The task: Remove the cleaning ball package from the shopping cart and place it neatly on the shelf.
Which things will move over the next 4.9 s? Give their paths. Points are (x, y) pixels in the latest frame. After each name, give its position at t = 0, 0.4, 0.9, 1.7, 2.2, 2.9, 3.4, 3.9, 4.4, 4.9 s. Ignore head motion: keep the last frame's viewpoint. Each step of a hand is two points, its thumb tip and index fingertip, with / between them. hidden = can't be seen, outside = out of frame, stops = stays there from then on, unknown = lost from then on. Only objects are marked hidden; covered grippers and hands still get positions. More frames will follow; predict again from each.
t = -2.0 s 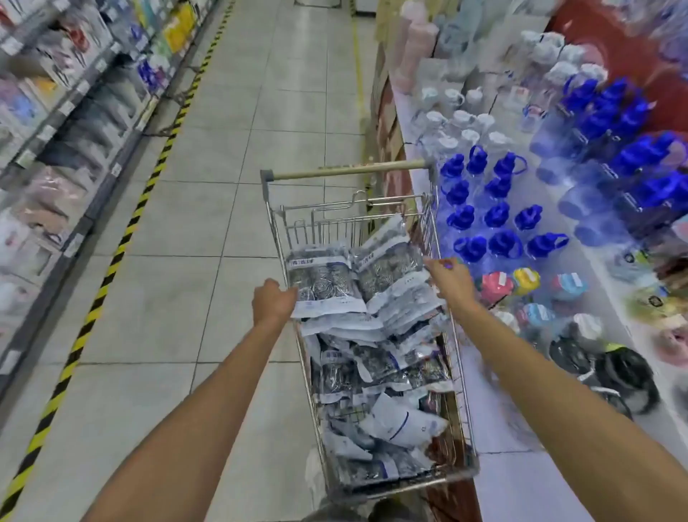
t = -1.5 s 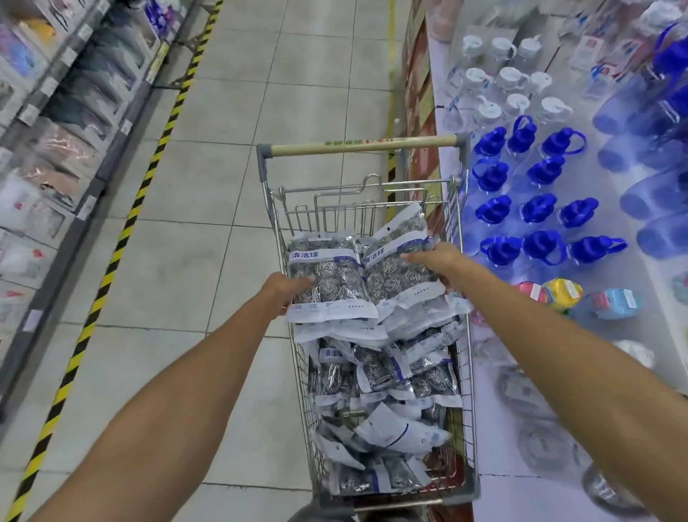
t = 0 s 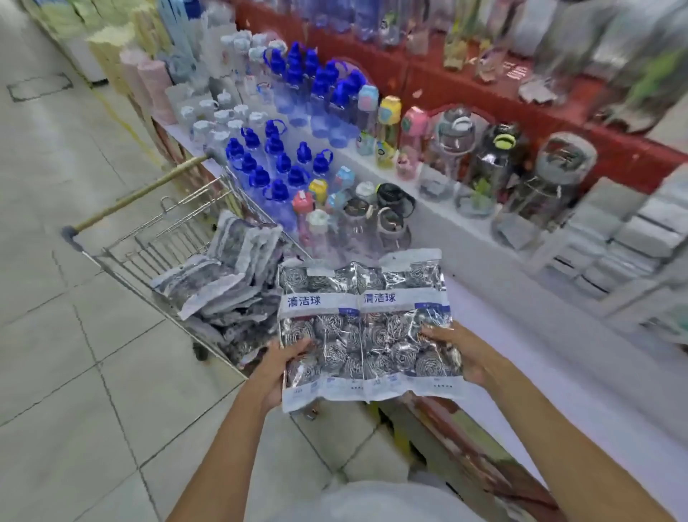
large cleaning ball package: (320, 336) (493, 422) outside outside outside (686, 502) stops
large cleaning ball package: (409, 325) (624, 473) outside outside outside outside outside hidden hidden hidden
left hand: (315, 347)/(313, 345) (487, 428)/(475, 415) outside outside outside/(670, 516) outside/(687, 506) outside outside (302, 410)/(285, 407) (192, 310)/(184, 320)
right hand: (416, 329)/(422, 323) (642, 493)/(641, 475) outside outside outside outside outside (516, 515)/(492, 465) (363, 357)/(357, 347) (250, 236)/(261, 234)

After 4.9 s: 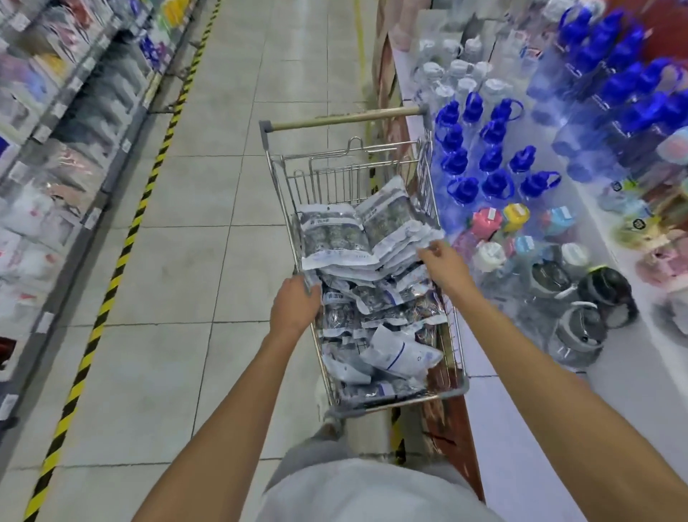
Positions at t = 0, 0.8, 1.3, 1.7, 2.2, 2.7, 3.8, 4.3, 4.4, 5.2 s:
large cleaning ball package: (334, 236) (334, 237) (339, 231) (335, 231) (339, 268) (380, 387) outside outside outside outside
large cleaning ball package: (388, 216) (391, 230) (389, 228) (402, 228) (451, 286) (479, 460) outside outside outside outside
left hand: (317, 283)/(305, 282) (322, 233)/(307, 241) (338, 222)/(320, 223) (335, 238)/(320, 230) (329, 286)/(324, 263) (376, 410)/(373, 368) outside outside outside outside
right hand: (416, 247)/(427, 247) (386, 210)/(408, 217) (381, 210)/(405, 209) (411, 216)/(430, 215) (466, 289)/(484, 283) (510, 508)/(493, 501) unknown

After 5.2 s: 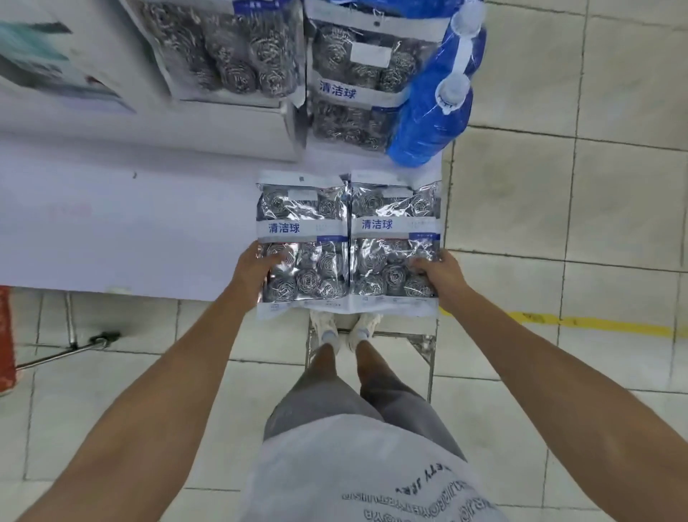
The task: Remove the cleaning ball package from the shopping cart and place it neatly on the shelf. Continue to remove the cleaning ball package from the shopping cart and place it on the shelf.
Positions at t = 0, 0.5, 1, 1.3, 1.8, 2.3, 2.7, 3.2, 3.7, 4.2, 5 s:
large cleaning ball package: (303, 243) (305, 239) (303, 227) stops
left hand: (292, 258)/(282, 245) (291, 249)/(270, 235) (220, 333)/(195, 317) (133, 457)/(124, 444) outside outside outside outside outside outside outside
right hand: (406, 260)/(422, 255) (409, 260)/(432, 247) (325, 302)/(325, 268) (201, 392)/(186, 349) outside outside outside outside outside outside outside

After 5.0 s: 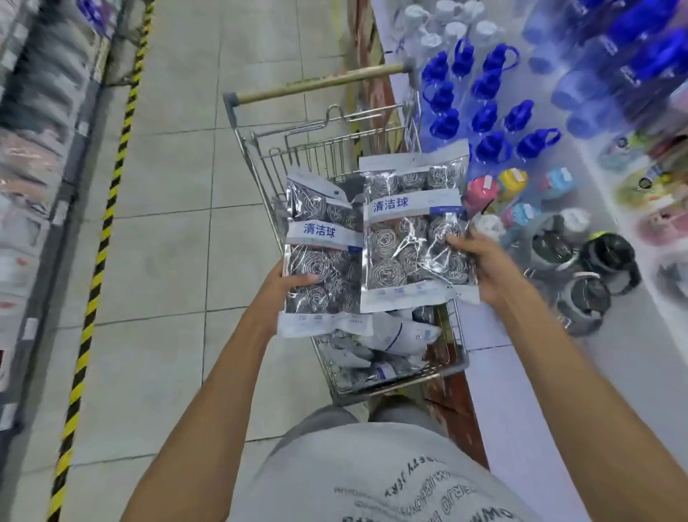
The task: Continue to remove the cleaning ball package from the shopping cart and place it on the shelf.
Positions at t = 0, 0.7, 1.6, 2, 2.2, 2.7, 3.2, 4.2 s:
large cleaning ball package: (323, 256) (426, 468) outside outside outside outside outside outside
large cleaning ball package: (416, 229) outside outside outside outside outside outside outside
left hand: (318, 282)/(309, 262) (417, 502)/(417, 466) outside outside outside outside outside outside
right hand: (445, 244)/(444, 235) outside outside outside outside outside outside outside

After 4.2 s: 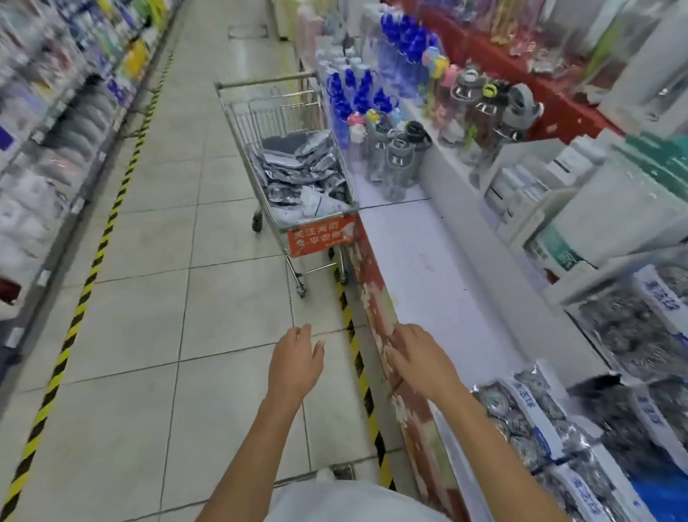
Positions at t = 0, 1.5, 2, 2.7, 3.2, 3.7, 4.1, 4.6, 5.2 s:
small cleaning ball package: hidden (301, 172) (301, 172) (300, 175) (306, 171) (287, 165) (298, 165) (349, 184) (390, 204)
small cleaning ball package: hidden (332, 180) (332, 180) (327, 180) (330, 181) (333, 175) (347, 186) (388, 229) (411, 246)
left hand: (320, 339)/(309, 329) (283, 161)/(277, 166) (294, 174)/(280, 193) (293, 179)/(283, 182) (296, 166)/(292, 179) (280, 172)/(286, 178) (296, 169)/(297, 171) (346, 188)/(349, 187) (384, 210)/(387, 210)
right hand: (392, 345)/(396, 330) (325, 158)/(333, 163) (329, 172)/(340, 175) (336, 179)/(337, 177) (324, 178)/(335, 180) (332, 168)/(339, 169) (339, 186)/(351, 183) (381, 220)/(389, 220) (400, 240)/(411, 239)

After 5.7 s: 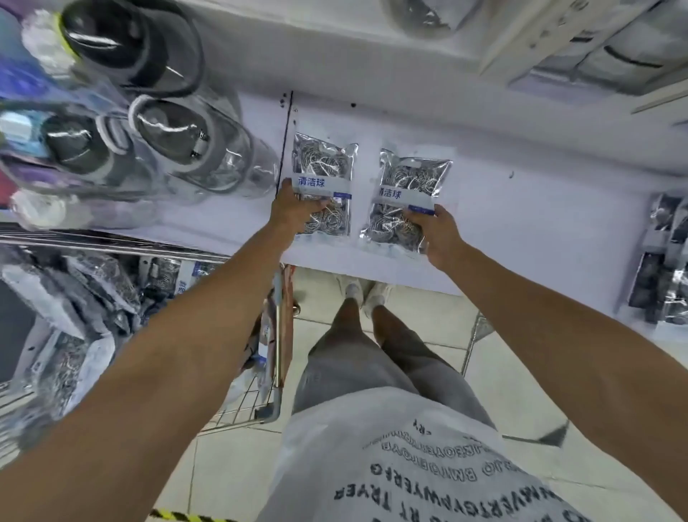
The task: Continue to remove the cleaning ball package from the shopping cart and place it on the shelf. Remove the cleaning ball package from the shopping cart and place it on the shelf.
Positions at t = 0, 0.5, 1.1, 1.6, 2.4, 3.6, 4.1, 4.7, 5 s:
small cleaning ball package: (323, 186) (325, 168) (317, 161) stops
small cleaning ball package: (406, 200) (401, 177) (402, 163) stops
small cleaning ball package: (159, 337) (159, 337) (159, 337) (159, 337) (159, 337) (157, 347) (160, 396) (305, 378) (435, 333)
small cleaning ball package: (175, 273) (175, 273) (175, 273) (175, 273) (175, 273) (173, 284) (178, 303) (418, 298) (547, 305)
left hand: (331, 205)/(308, 189) (325, 193)/(298, 167) (272, 290)/(255, 279) (231, 453)/(216, 442) (151, 413)/(154, 409) (145, 356)/(159, 356) (174, 428)/(160, 404) (309, 402)/(286, 377) (455, 357)/(422, 327)
right hand: (400, 220)/(410, 212) (401, 195)/(426, 188) (353, 269)/(354, 238) (264, 379)/(260, 349) (111, 337)/(135, 302) (164, 301)/(169, 269) (164, 328)/(170, 286) (434, 312)/(439, 280) (571, 318)/(583, 299)

